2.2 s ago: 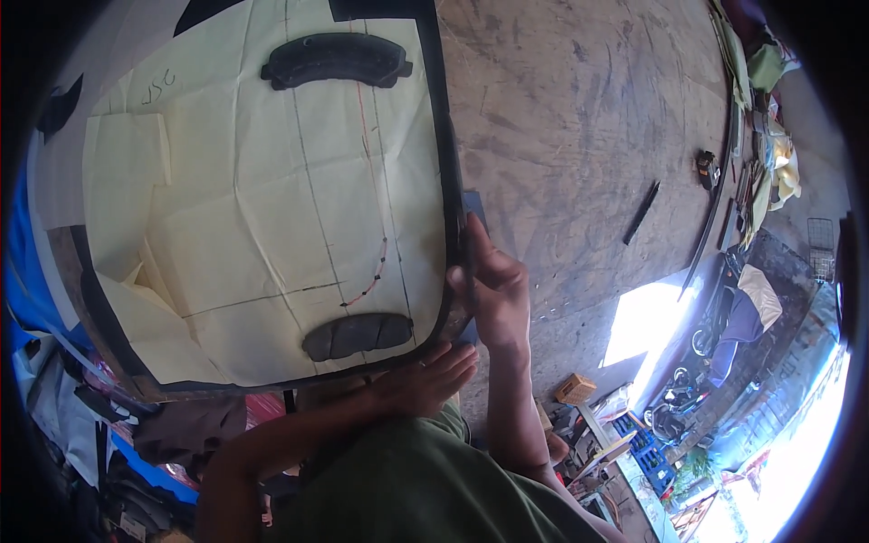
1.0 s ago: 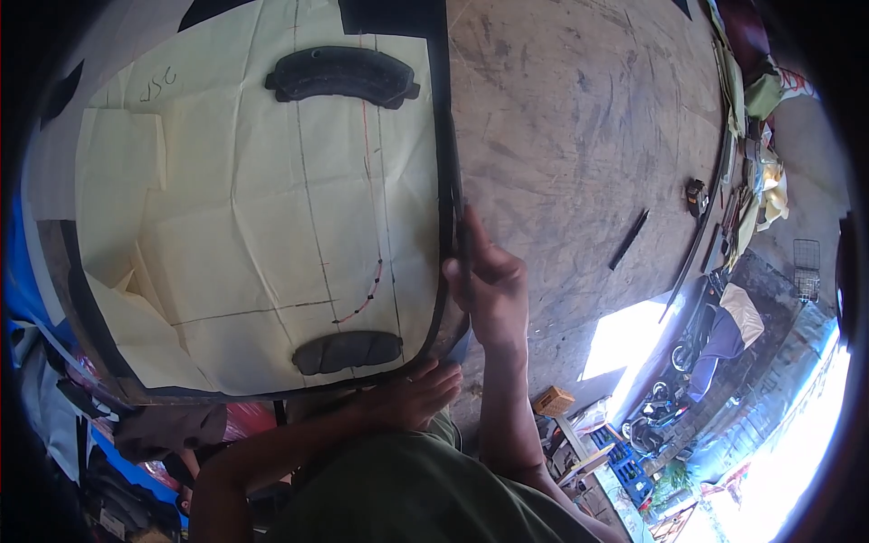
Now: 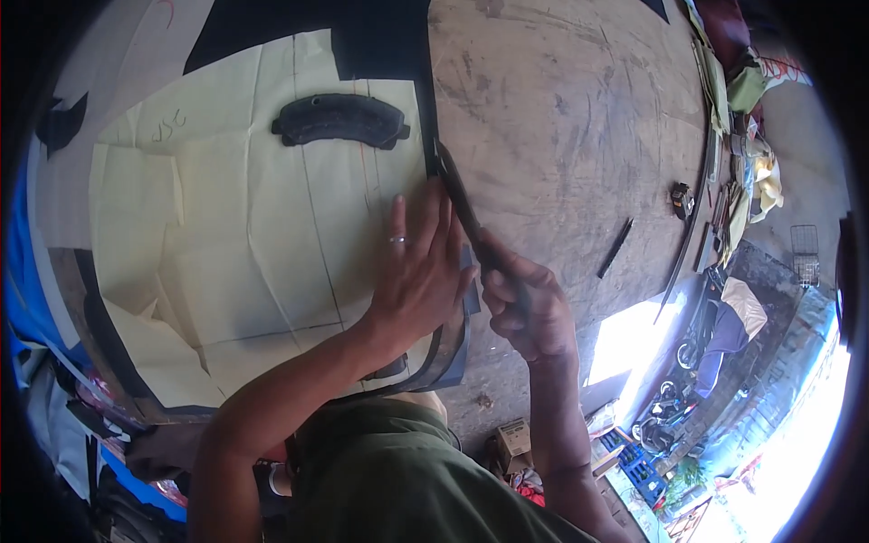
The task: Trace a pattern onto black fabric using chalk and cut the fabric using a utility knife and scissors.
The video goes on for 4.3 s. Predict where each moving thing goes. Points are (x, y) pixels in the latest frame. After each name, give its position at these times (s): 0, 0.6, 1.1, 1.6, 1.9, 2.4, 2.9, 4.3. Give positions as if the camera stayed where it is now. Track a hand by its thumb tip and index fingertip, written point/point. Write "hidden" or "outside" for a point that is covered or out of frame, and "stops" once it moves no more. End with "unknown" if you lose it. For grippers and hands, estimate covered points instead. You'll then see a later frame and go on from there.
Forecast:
large black-handled scissors: (472, 228) (453, 199) (447, 182) (446, 168) (444, 152) (517, 145) (502, 81) (437, 65)
left hand: (462, 274)/(456, 214) (464, 281)/(465, 216) (462, 283)/(465, 223) (464, 286)/(466, 229) (463, 291)/(465, 231) (474, 273)/(465, 213) (476, 263)/(467, 215) (475, 263)/(470, 217)
right hand: (490, 276)/(479, 236) (445, 273)/(457, 222) (441, 265)/(458, 212) (441, 242)/(456, 193) (442, 227)/(454, 179) (548, 190)/(524, 153) (557, 115)/(506, 85) (498, 101)/(456, 73)

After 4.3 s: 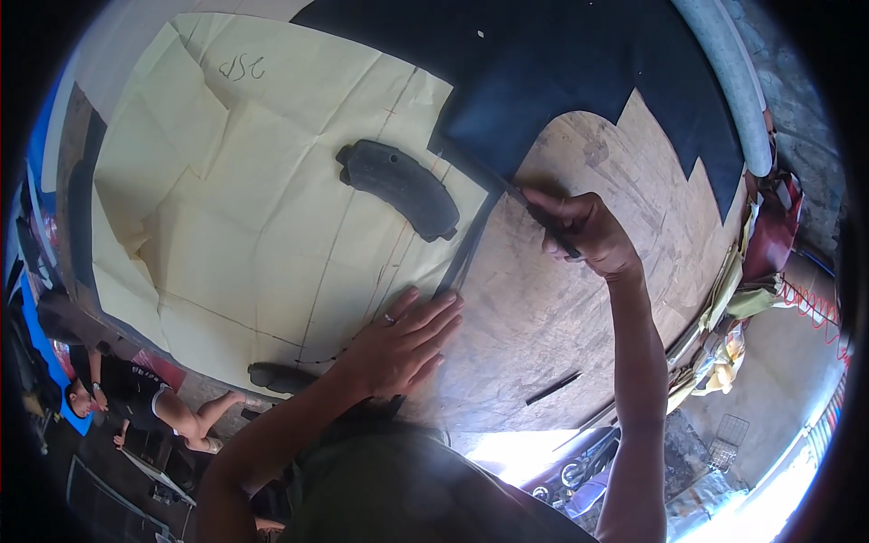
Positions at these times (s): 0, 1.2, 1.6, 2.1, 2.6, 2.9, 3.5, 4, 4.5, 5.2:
large black-handled scissors: (516, 194) (519, 330) (510, 358) stops
curved dark brake pad with hole: (401, 186) (401, 186) (401, 186) (401, 186) (401, 186) (419, 184) (628, 215) (639, 250) stops
grooved gray brake pad: (282, 377) (282, 377) (297, 377) (383, 363) (494, 289) (495, 299) stops
yellow paper pattern: (278, 210) (278, 210) (278, 210) (278, 210) (278, 210) (278, 210) (278, 210) (278, 210) (252, 176) (113, 158)
black marking pen: (553, 387) (553, 387) (553, 387) (563, 368) (543, 348) (565, 338) hidden hidden hidden hidden
long metal ruler: (635, 389) (635, 389) (635, 389) (635, 389) (635, 389) (635, 389) (656, 365) (652, 359) (625, 404) (512, 375)
left hand: (436, 357)/(454, 319) (385, 455)/(411, 448) (273, 366)/(280, 360) (362, 376)/(357, 347) (484, 311)/(459, 294) (431, 229)/(449, 196) (596, 189)/(599, 176) (314, 146)/(275, 80) (64, 177)/(63, 169) unknown
right hand: (540, 247)/(524, 196) (500, 345)/(514, 328) (408, 394)/(408, 381) (556, 366)/(568, 359) (502, 366)/(532, 344) (522, 352)/(557, 335) (596, 399)/(615, 413) (590, 404)/(606, 408) (587, 425)/(596, 425) (399, 451)/(422, 451)

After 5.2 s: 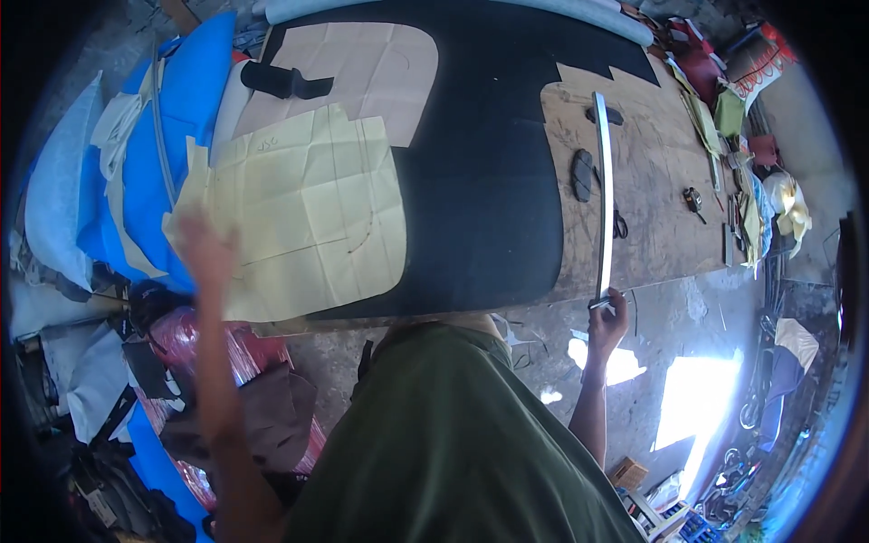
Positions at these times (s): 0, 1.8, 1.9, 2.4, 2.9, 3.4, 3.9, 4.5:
black marking pen: hidden (510, 350) (510, 350) (510, 348) (538, 288) (527, 265) (533, 270) (539, 276)
long metal ruler: (607, 197) (489, 268) (491, 268) (488, 267) (485, 280) (487, 287) (497, 255) (509, 216)
left hand: (229, 235)/(201, 210) (484, 278)/(481, 225) unknown
right hand: (594, 304)/(607, 290) (491, 354)/(503, 343) (491, 354)/(503, 342) (491, 354)/(503, 343) (534, 289)/(534, 276) (510, 264)/(507, 256) (510, 354)/(516, 343) (516, 288)/(532, 265)

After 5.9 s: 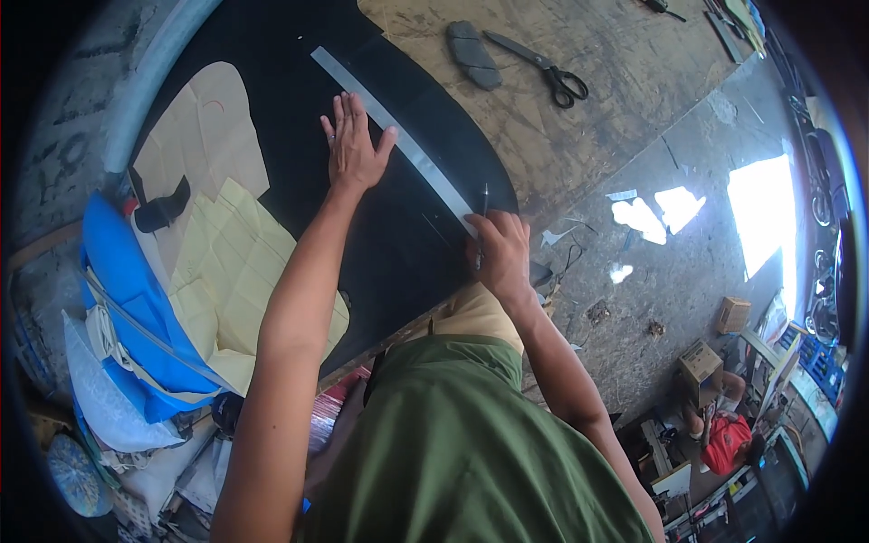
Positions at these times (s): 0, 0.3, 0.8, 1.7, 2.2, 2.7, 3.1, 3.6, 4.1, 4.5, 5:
large black-handled scissors: (545, 67) (545, 67) (545, 67) (545, 67) (545, 67) (545, 67) (545, 67) (545, 67) (538, 66) (574, 215) (496, 304)
black marking pen: (483, 224) (483, 224) (483, 223) (364, 50) (459, 149) (469, 173) (624, 35) outside (616, 4) stops
long metal ruler: (421, 160) (419, 160) (420, 160) (411, 146) (417, 157) (418, 138) outside (609, 29) stops
right hand: (475, 245)/(469, 217) (475, 246)/(469, 218) (477, 245)/(471, 216) (354, 57)/(355, 57) (445, 151)/(446, 153) (475, 205)/(462, 172) (612, 50)/(614, 27) (597, 16)/outside (560, 94)/(554, 78) (619, 235)/(579, 207) (533, 335)/(516, 306)

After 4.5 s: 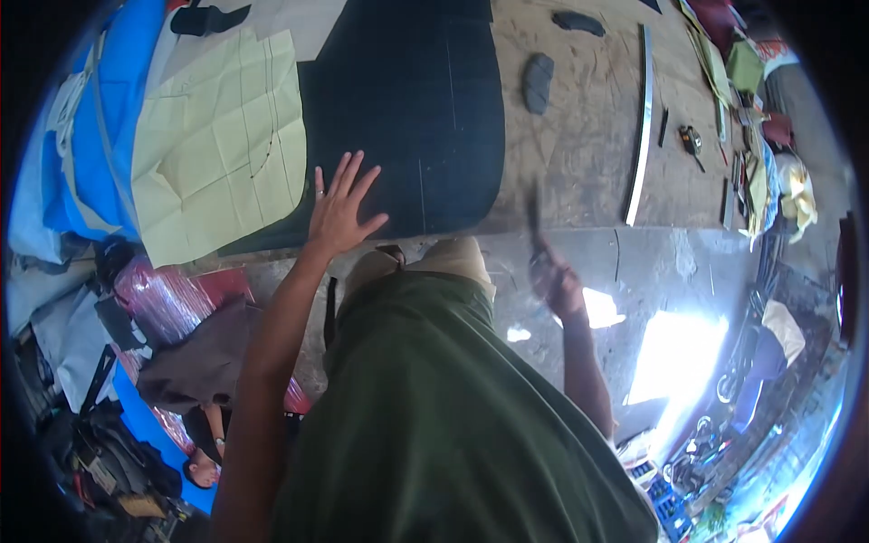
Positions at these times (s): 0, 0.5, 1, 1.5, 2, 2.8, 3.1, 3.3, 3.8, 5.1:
large black-handled scissors: (538, 233) (428, 271) (426, 255) (427, 254) (425, 239) (425, 217) (425, 215) (422, 182) (378, 203) (381, 184)
right hand: (562, 271)/(541, 236) (445, 316)/(441, 285) (436, 297)/(437, 267) (435, 305)/(438, 269) (431, 289)/(435, 251) (430, 270)/(433, 231) (426, 271)/(430, 233) (418, 280)/(420, 253) (349, 237)/(367, 220) (335, 200)/(367, 198)

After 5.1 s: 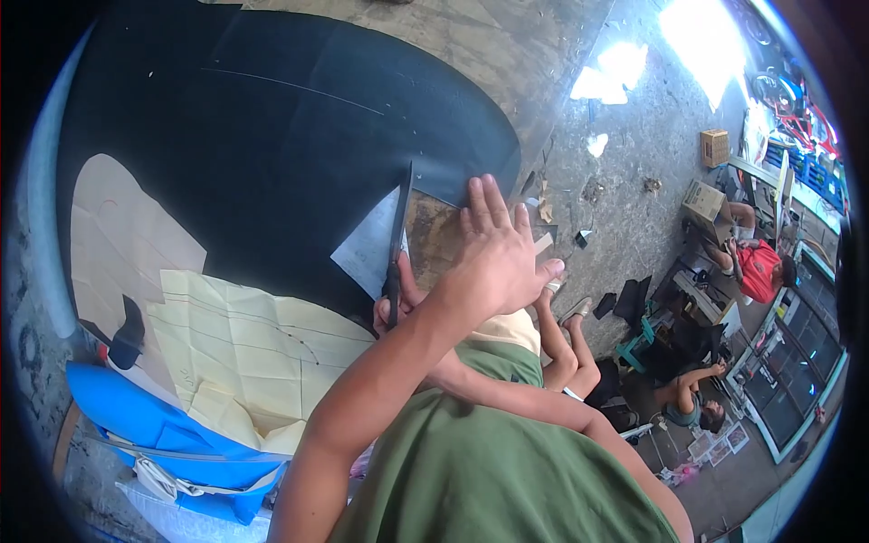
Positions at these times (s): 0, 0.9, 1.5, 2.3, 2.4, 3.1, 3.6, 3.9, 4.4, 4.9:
large black-handled scissors: (399, 242) (416, 222) (430, 197) (428, 155) (426, 152) (402, 112) (443, 144) (436, 141) (399, 120) (349, 101)
left hand: (552, 260)/(512, 206) (554, 257)/(508, 205) (565, 226)/(514, 201) (555, 136)/(508, 162) (556, 135)/(511, 162) (484, 109)/(473, 108) (512, 211)/(500, 178) (508, 210)/(498, 177) (509, 205)/(495, 164) (511, 211)/(502, 166)
right hand: (390, 305)/(401, 254) (421, 289)/(426, 238) (459, 251)/(455, 212) (490, 237)/(479, 220) (491, 232)/(481, 214) (514, 185)/(482, 166) (490, 176)/(456, 148) (483, 172)/(449, 140) (450, 150)/(411, 119) (408, 128)/(363, 99)

